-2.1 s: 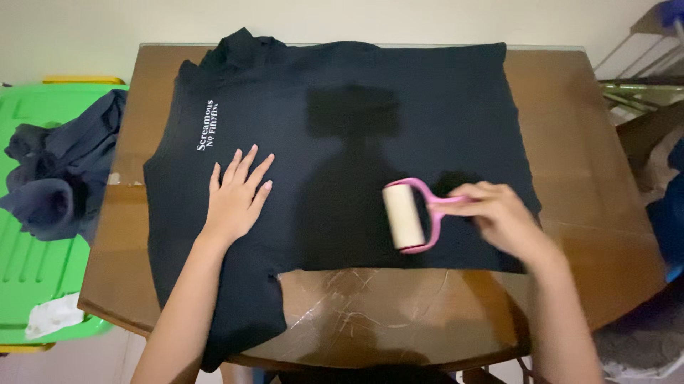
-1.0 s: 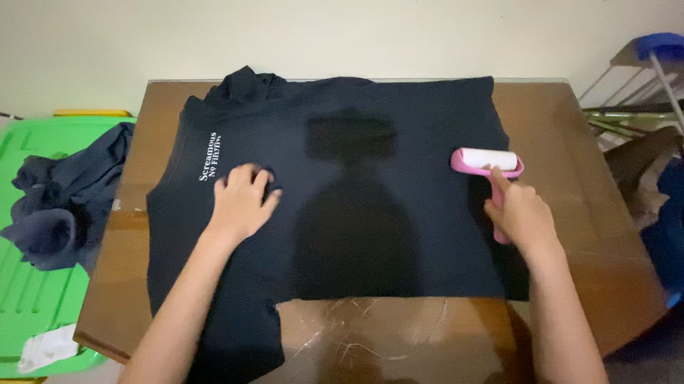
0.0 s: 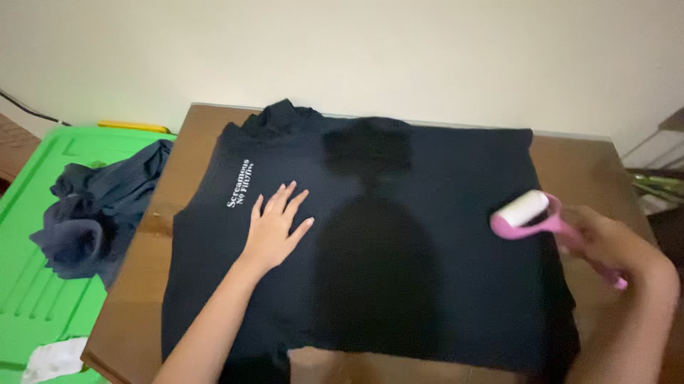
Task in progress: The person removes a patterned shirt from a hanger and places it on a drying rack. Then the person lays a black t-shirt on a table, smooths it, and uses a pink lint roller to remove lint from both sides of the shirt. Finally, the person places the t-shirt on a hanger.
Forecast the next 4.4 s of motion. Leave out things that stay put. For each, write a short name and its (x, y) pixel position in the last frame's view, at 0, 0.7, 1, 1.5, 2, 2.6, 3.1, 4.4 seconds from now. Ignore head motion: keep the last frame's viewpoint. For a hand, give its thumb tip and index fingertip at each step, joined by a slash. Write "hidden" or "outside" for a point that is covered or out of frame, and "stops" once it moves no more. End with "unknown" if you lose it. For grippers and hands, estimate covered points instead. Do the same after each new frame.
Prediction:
pink lint roller: (540, 222) (441, 227) (381, 240) (406, 239) (427, 245) (507, 256) (516, 269) (370, 199)
left hand: (310, 224)/(304, 194) (308, 223)/(304, 192) (308, 225)/(303, 194) (306, 223)/(302, 193) (304, 221)/(303, 193) (303, 220)/(302, 192) (276, 213)/(266, 188) (324, 194)/(328, 171)
right hand: (569, 244)/(566, 227) (481, 236)/(459, 214) (424, 254)/(398, 233) (441, 245)/(425, 229) (468, 250)/(437, 225) (533, 277)/(522, 242) (511, 275)/(508, 255) (393, 192)/(365, 189)

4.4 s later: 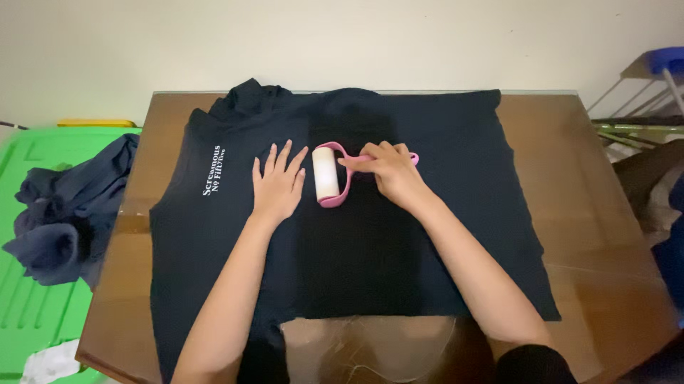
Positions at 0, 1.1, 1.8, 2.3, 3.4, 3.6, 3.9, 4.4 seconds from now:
black t-shirt: (337, 213) (341, 207) (380, 211) (403, 208) (361, 276) (367, 265) (377, 211) (370, 221)
pink lint roller: (342, 171) (581, 199) (586, 224) stops
left hand: (302, 173)/(305, 149) (213, 226)/(209, 206) (347, 267)/(331, 261) (310, 228)/(300, 175) (213, 285)/(226, 269) (239, 250)/(269, 221) (273, 141)/(245, 103) (298, 274)/(269, 275)
right hand: (371, 164)/(342, 164) (597, 236)/(597, 205) (390, 293)/(393, 257) (445, 245)/(437, 232) (514, 230)/(516, 224) (510, 212)/(513, 206) (497, 149)/(518, 115) (457, 297)/(500, 315)

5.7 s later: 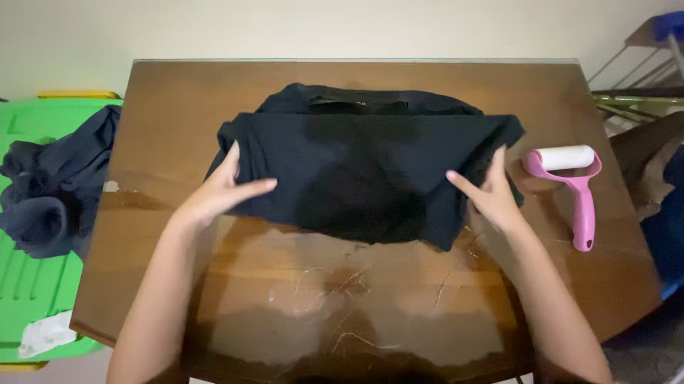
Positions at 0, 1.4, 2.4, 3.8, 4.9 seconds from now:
black t-shirt: (363, 165) (364, 196) (370, 185) stops
pink lint roller: (572, 178) (572, 178) (572, 178) (329, 249) (380, 222)
left hand: (271, 181)/(250, 135) (217, 240)/(213, 241) (287, 150)/(276, 115) (298, 298)/(262, 221) (290, 180)/(285, 150)
right hand: (451, 177)/(494, 130) (512, 223)/(512, 218) (441, 147)/(452, 113) (350, 233)/(374, 227) (404, 218)/(422, 220)

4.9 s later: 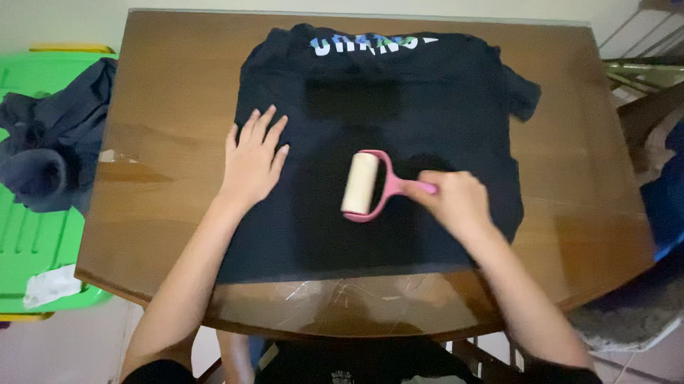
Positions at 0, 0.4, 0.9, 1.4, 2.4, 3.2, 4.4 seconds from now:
pink lint roller: (381, 187) (402, 192) (298, 144) (365, 181) (413, 142) (475, 124) (381, 187)
left hand: (287, 150)/(282, 118) (276, 148)/(264, 116) (249, 143)/(237, 113) (248, 144)/(254, 119) (250, 143)/(252, 119) (263, 144)/(257, 111) (242, 214)/(242, 179)
right hand: (403, 189)/(422, 192) (425, 203)/(435, 171) (318, 165)/(317, 136) (376, 190)/(380, 164) (426, 155)/(435, 141) (489, 141)/(500, 129) (434, 185)/(394, 175)

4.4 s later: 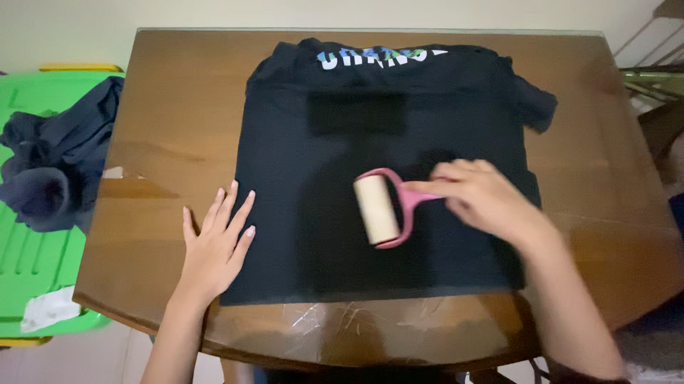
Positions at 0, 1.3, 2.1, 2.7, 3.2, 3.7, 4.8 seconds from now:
black t-shirt: (382, 169) (382, 169) (382, 169) (387, 176) (396, 173) (400, 173) (376, 182)
pink lint roller: (395, 204) (393, 224) (594, 177) (585, 175) stops
left hand: (251, 230)/(251, 195) (246, 226)/(247, 192) (248, 228)/(244, 195) (274, 197)/(265, 184) (300, 161)/(303, 151) (206, 114)/(210, 105) (283, 233)/(264, 257)
right hand: (448, 200)/(407, 190) (451, 221)/(418, 211) (609, 219)/(630, 190) (491, 210)/(518, 193) (441, 254)/(428, 234) (454, 246)/(447, 231) (444, 246)/(446, 244)

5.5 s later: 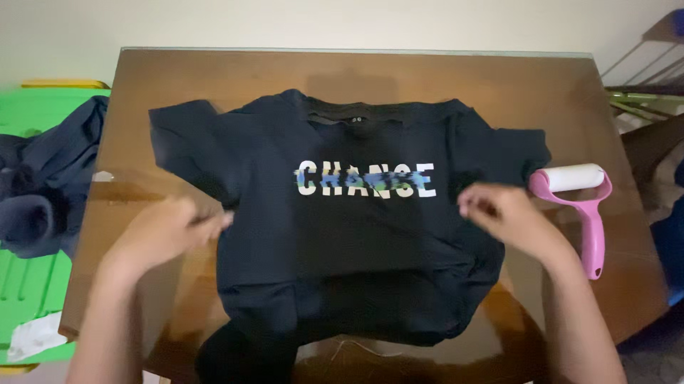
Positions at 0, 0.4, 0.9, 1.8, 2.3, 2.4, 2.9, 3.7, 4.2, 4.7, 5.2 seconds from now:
black t-shirt: (358, 219) (359, 212) (358, 207) (346, 211) (353, 219) stops
pink lint roller: (579, 199) (579, 199) (579, 199) (579, 199) (579, 199) (579, 199) (572, 175) (291, 222) (395, 222) (304, 198) (265, 123)
left hand: (225, 225)/(202, 233) (284, 127)/(276, 101) (281, 139)/(262, 107) (257, 266)/(229, 281) (226, 286)/(196, 274) (222, 291)/(181, 278) (253, 216)/(236, 176) (245, 227)/(240, 194) (243, 224)/(240, 189) (235, 165)/(223, 136) (230, 164)/(223, 135)
right hand: (465, 213)/(462, 205) (461, 121)/(471, 114) (460, 111)/(477, 101) (458, 249)/(480, 264) (505, 250)/(521, 243) (519, 243)/(547, 240) (577, 200)/(592, 194) (320, 222)/(296, 211) (431, 228)/(402, 209) (327, 225)/(317, 190) (282, 153)/(277, 115)

